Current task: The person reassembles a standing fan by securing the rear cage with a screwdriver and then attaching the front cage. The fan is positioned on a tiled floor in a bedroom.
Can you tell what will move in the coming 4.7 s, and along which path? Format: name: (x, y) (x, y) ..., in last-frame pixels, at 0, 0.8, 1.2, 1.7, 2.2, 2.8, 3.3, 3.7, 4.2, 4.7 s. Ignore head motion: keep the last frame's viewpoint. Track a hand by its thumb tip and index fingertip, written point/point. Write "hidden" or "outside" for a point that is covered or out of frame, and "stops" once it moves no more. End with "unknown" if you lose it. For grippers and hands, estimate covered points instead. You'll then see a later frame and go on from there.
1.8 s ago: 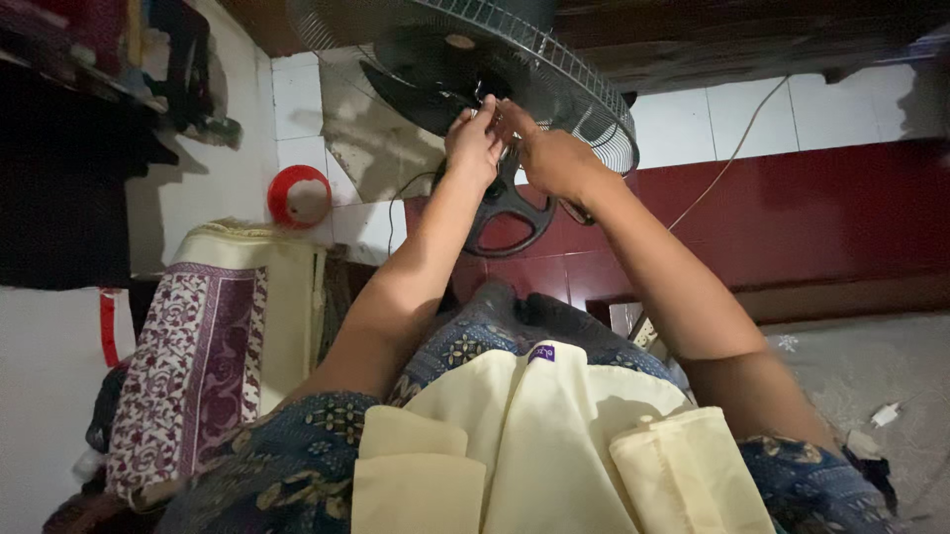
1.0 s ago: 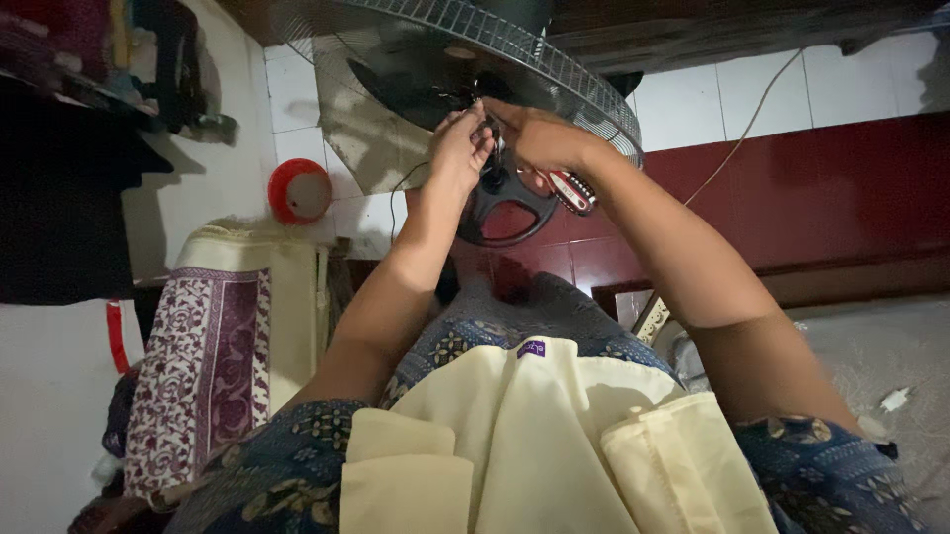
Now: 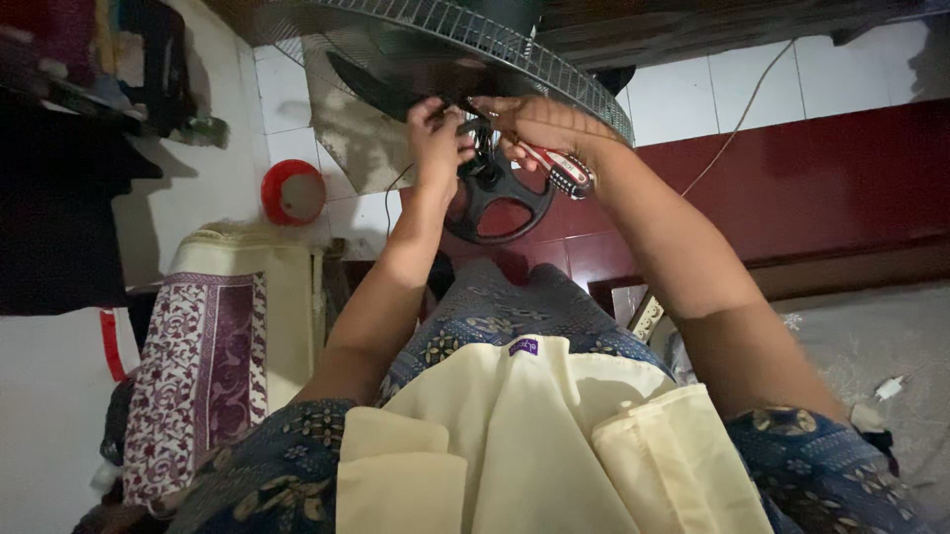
screwdriver with stars-and-stripes handle: (543, 157) (537, 143) (543, 141) (545, 158) (529, 158) (524, 144) (530, 149) (523, 139) stops
left hand: (455, 116)/(440, 107) (461, 111)/(441, 104) (463, 115)/(443, 115) (468, 115)/(464, 108) (470, 117)/(467, 97) (454, 116)/(426, 77) (449, 105)/(448, 76) (452, 112)/(448, 103) (457, 113)/(456, 99) (460, 114)/(446, 113)
right hand: (494, 122)/(471, 99) (499, 112)/(469, 104) (505, 115)/(479, 108) (504, 122)/(478, 109) (501, 130)/(495, 117) (504, 123)/(502, 117) (502, 126)/(504, 111) (496, 123)/(494, 96) (507, 115)/(492, 100) (498, 130)/(499, 113)

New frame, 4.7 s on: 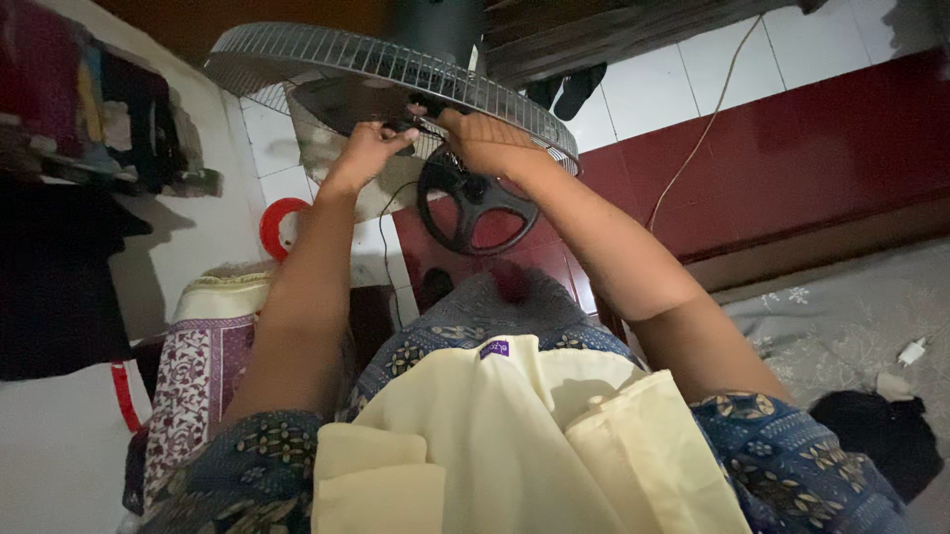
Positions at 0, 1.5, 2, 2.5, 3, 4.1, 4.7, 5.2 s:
left hand: (416, 135)/(405, 136) (422, 135)/(399, 140) (421, 135)/(402, 140) (422, 130)/(410, 131) (414, 125)/(409, 119) (400, 137)/(408, 114) (404, 133)/(409, 119) (404, 135)/(410, 127)
right hand: (448, 146)/(449, 129) (438, 127)/(419, 112) (438, 130)/(417, 109) (439, 134)/(436, 124) (438, 141)/(446, 116) (415, 127)/(427, 122) (414, 130)/(421, 112) (413, 128)/(409, 92)

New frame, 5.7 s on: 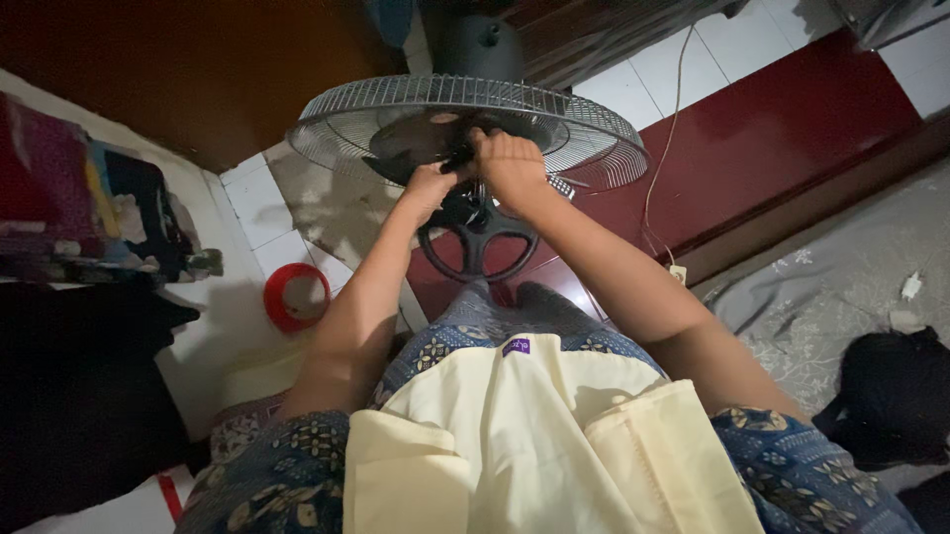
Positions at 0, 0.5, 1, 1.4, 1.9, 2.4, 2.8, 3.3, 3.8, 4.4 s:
screwdriver with stars-and-stripes handle: (533, 174) (516, 168) (514, 264) (549, 177) (549, 172) (549, 169) (549, 166) (547, 156) (543, 145) (547, 144)
right hand: (480, 160)/(478, 129) (483, 163)/(494, 149) (504, 261)/(492, 247) (527, 179)/(526, 169) (529, 180)/(522, 159) (533, 175)/(525, 161) (539, 175)/(519, 155) (526, 161)/(519, 152) (493, 162)/(470, 146) (506, 170)/(466, 147)

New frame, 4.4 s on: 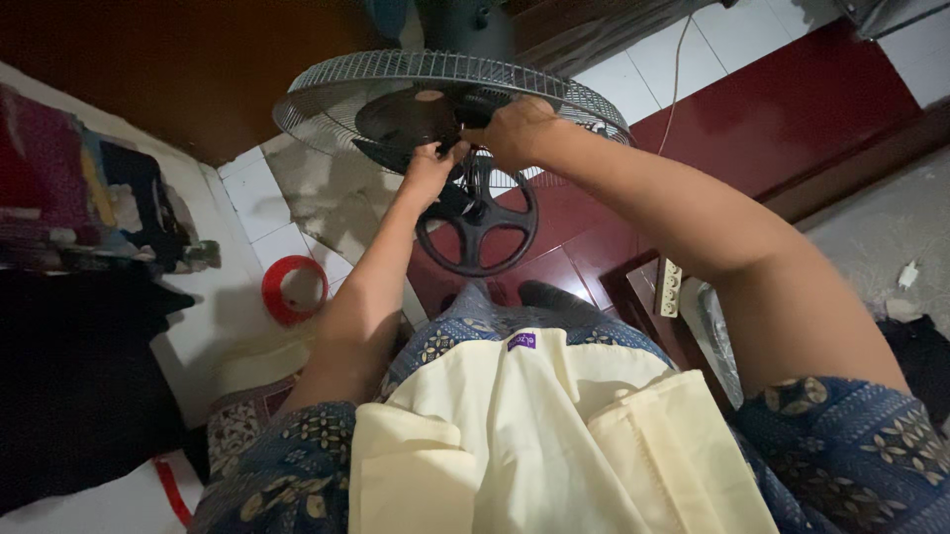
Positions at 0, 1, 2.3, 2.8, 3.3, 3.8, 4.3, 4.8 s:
screwdriver with stars-and-stripes handle: (542, 132) (541, 134) (542, 136) (538, 136) (542, 139) (537, 126) (513, 114) (516, 118)
right hand: (501, 158)/(461, 135) (507, 156)/(463, 134) (496, 137)/(465, 126) (517, 160)/(461, 138) (483, 153)/(459, 141) (484, 155)/(476, 139) (473, 151)/(481, 146) (472, 148)/(477, 142)

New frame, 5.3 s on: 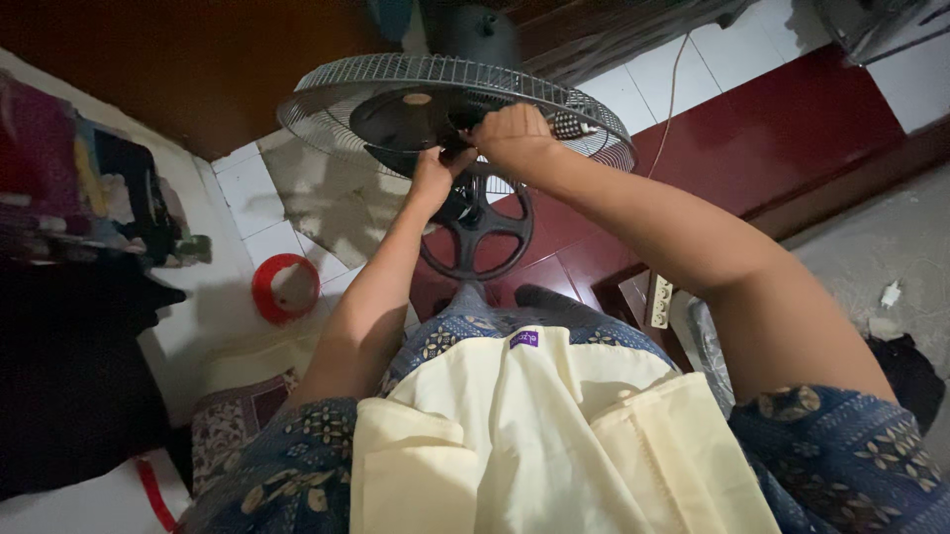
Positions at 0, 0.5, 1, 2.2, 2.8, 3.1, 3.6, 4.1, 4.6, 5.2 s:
screwdriver with stars-and-stripes handle: (534, 128) (550, 142) (543, 145) (538, 148) (538, 151) stops
right hand: (475, 152)/(491, 140) (493, 148)/(496, 140) (491, 141)/(494, 131) (474, 151)/(486, 145) (478, 154)/(479, 133) (478, 150)/(478, 128) (483, 154)/(478, 126) (480, 149)/(480, 130) (480, 154)/(478, 130) (483, 157)/(489, 140)

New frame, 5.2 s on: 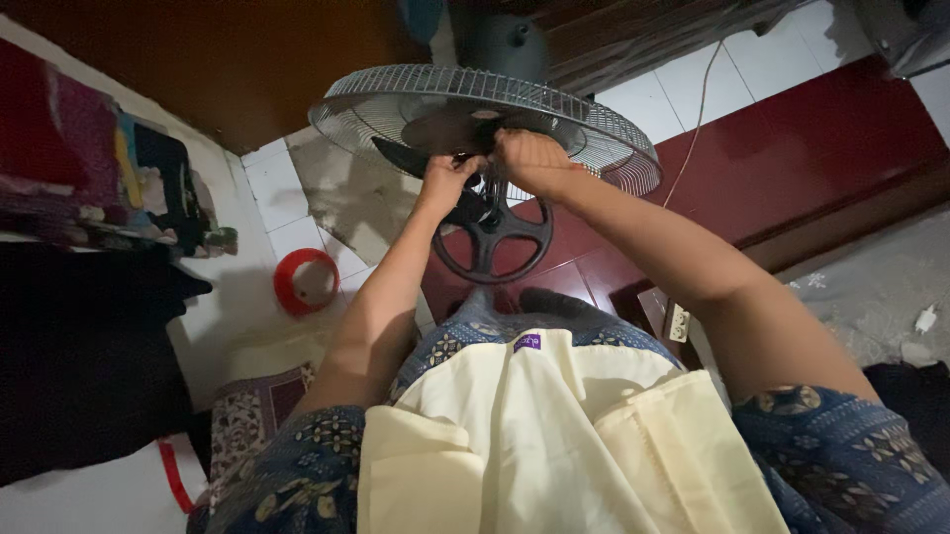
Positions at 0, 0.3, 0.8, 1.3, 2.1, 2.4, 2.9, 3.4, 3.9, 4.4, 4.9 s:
screwdriver with stars-and-stripes handle: (551, 162) (548, 161) (564, 162) (551, 181) (512, 205) (511, 209) (495, 214) (486, 211) (481, 211) (480, 217) (512, 251)
left hand: (479, 160)/(482, 157) (478, 162)/(480, 157) (481, 159)/(480, 162) (483, 162)/(472, 174) (483, 164)/(478, 167) (483, 163)/(481, 164) (474, 165)/(466, 176) (467, 163)/(467, 173) (470, 169)/(458, 182) (470, 175)/(467, 173) (475, 162)/(473, 157)
right hand: (499, 161)/(505, 144) (492, 163)/(500, 147) (516, 153)/(526, 134) (516, 169)/(515, 154) (497, 148)/(508, 160) (501, 151)/(509, 157) (490, 154)/(486, 164) (486, 150)/(483, 157) (490, 153)/(485, 157) (482, 158)/(475, 162) (501, 185)/(496, 198)

